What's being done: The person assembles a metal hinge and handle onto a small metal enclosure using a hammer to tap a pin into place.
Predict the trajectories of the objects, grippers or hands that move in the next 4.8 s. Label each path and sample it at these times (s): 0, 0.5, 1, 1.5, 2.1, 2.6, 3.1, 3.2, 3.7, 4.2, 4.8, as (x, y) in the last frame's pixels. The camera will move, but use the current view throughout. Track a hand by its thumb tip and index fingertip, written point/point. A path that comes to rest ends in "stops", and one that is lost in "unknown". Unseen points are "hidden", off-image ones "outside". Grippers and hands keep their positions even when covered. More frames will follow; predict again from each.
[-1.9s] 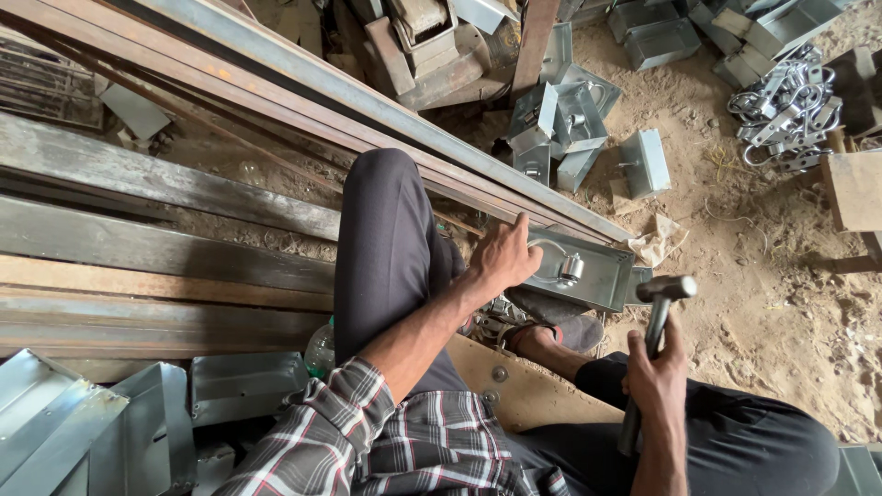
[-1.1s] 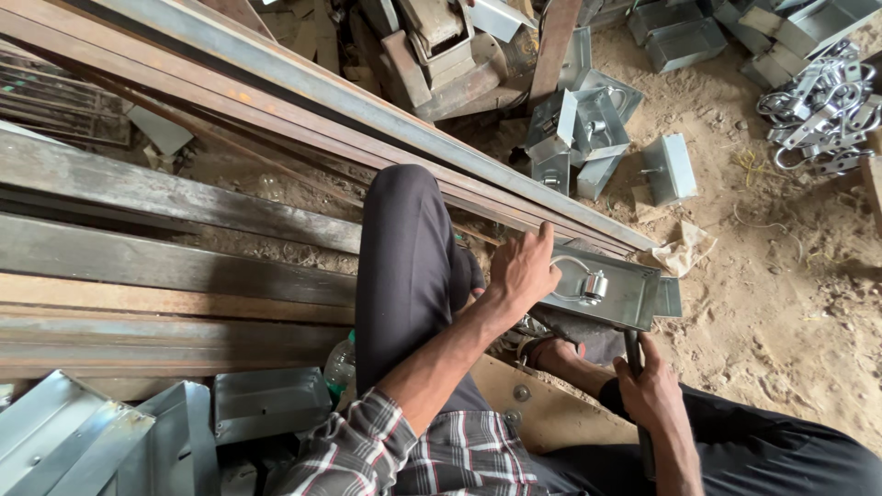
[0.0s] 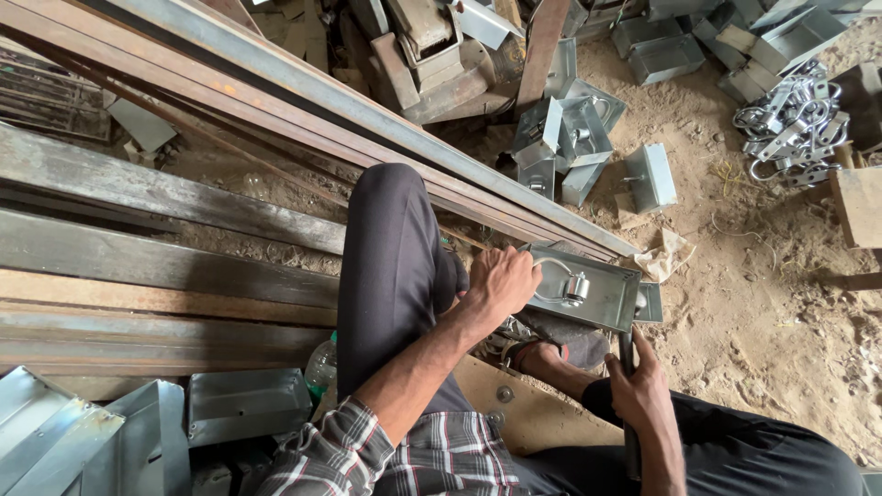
steel hammer: (626, 353) (655, 349) (659, 336) (601, 330) (562, 326) (583, 322) (582, 323) (580, 323) (604, 329) stops
left hand: (534, 263)/(516, 277) (538, 263)/(519, 271) (545, 256)/(530, 260) (542, 265)/(528, 277) (540, 272)/(533, 266) (544, 268)/(530, 287) (544, 274)/(528, 280) (544, 276)/(527, 283) (546, 269)/(532, 287) (545, 266)/(532, 270) (542, 269)/(528, 280)
right hand: (610, 356)/(636, 328) (637, 349)/(661, 331) (642, 340)/(674, 311) (585, 342)/(620, 295) (551, 344)/(574, 293) (570, 336)/(598, 291) (569, 335)/(599, 294) (566, 335)/(595, 291) (587, 340)/(625, 303) (585, 337)/(621, 298) (586, 336)/(625, 295)

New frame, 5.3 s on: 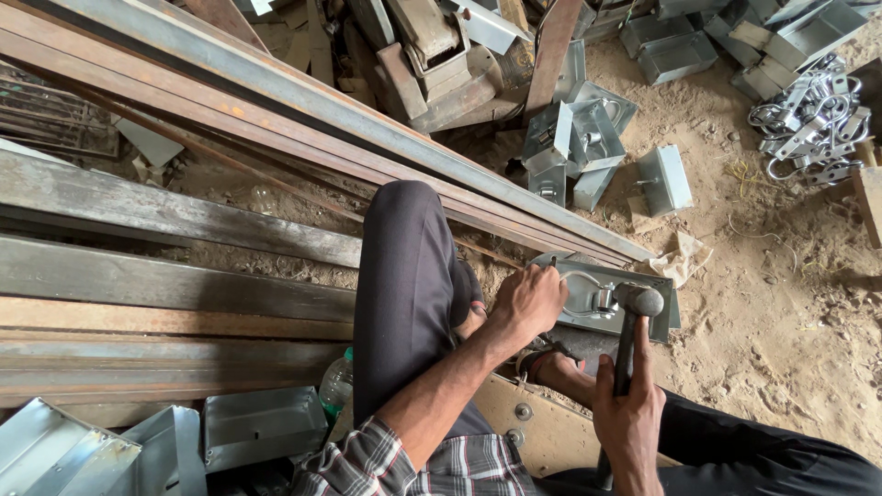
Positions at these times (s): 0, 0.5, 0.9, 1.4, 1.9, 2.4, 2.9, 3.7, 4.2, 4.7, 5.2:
steel hammer: (626, 347) (627, 347) (626, 348) (628, 344) (694, 355) (662, 356) (620, 351) (642, 350) stops
left hand: (558, 280)/(548, 299) (560, 279)/(547, 302) (562, 279)/(548, 302) (563, 279)/(549, 295) (558, 280)/(543, 285) (562, 288)/(547, 300) (563, 284)/(551, 303) (559, 289)/(542, 302) (563, 295)/(543, 258) (565, 300)/(544, 277) (565, 301)/(543, 280)
right hand: (606, 358)/(646, 316) (606, 359)/(647, 315) (606, 359)/(648, 317) (609, 357)/(645, 309) (660, 368)/(729, 335) (639, 369)/(689, 330) (602, 362)/(635, 320) (620, 365)/(666, 322) stops

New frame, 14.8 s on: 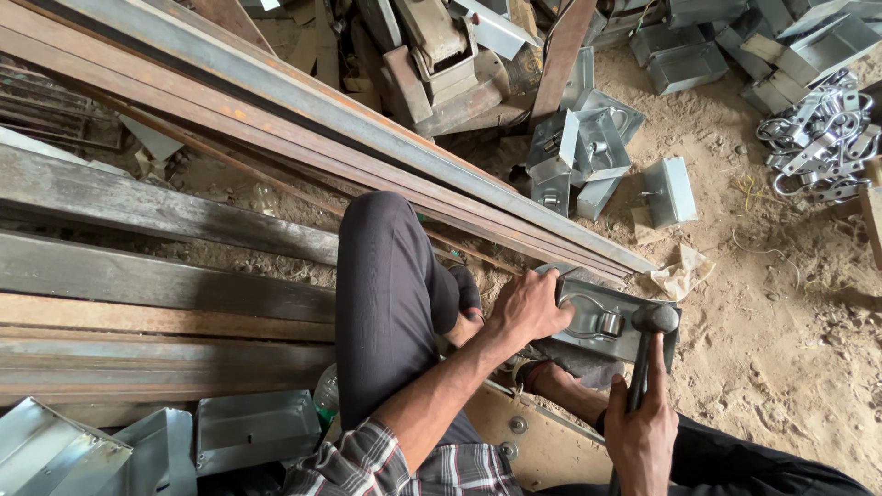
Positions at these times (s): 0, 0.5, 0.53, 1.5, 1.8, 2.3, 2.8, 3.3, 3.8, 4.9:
steel hammer: (639, 362) (640, 362) (641, 362) (639, 361) (636, 359) (635, 356) (641, 351) (661, 358) (673, 355) (696, 370)
galvanized metal box with ring handle: (613, 322) (614, 323) (614, 322) (613, 321) (610, 320) (609, 319) (609, 313) (606, 311) (610, 299) (613, 299)
left hand: (567, 303)/(547, 278) (564, 305)/(547, 284) (564, 305)/(547, 285) (566, 303)/(547, 286) (562, 295)/(556, 251) (561, 300)/(580, 259) (560, 290)/(597, 265) (561, 283)/(589, 252) (561, 281)/(588, 245) (563, 283)/(591, 251)
right hand: (618, 379)/(664, 334) (618, 378)/(665, 334) (618, 378)/(665, 334) (617, 378)/(663, 333) (613, 376)/(659, 332) (612, 372)/(658, 327) (614, 362)/(656, 323) (636, 371)/(689, 339) (647, 369)/(709, 341) (669, 381)/(733, 362)

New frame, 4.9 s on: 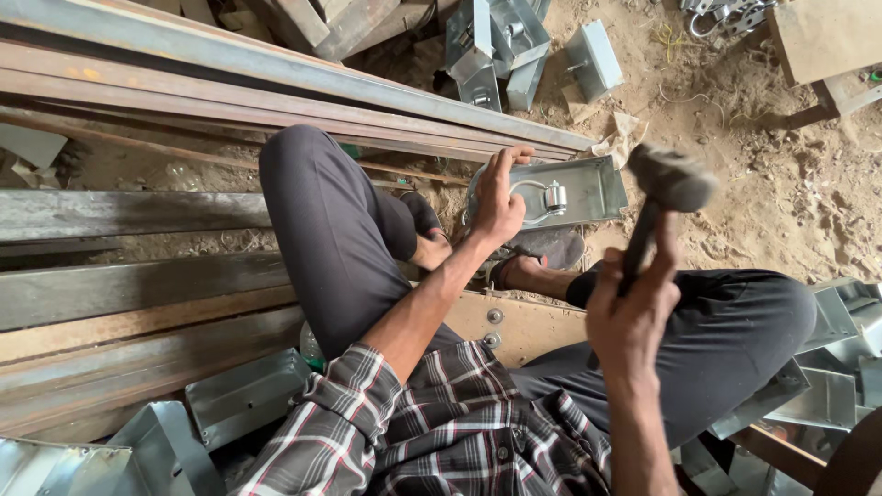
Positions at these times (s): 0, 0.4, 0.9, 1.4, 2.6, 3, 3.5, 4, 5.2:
steel hammer: (642, 234) (622, 219) (597, 222) (590, 240) stops
galvanized metal box with ring handle: (560, 194) (558, 195) (557, 198) (560, 209) stops
left hand: (509, 193)/(528, 152) (509, 195)/(527, 154) (507, 195)/(525, 157) (512, 210)/(537, 178) (518, 217)/(538, 182) stops
right hand: (621, 253)/(673, 217) (602, 239)/(640, 192) (577, 243)/(613, 198) (574, 257)/(607, 213) (575, 264)/(611, 218) stops

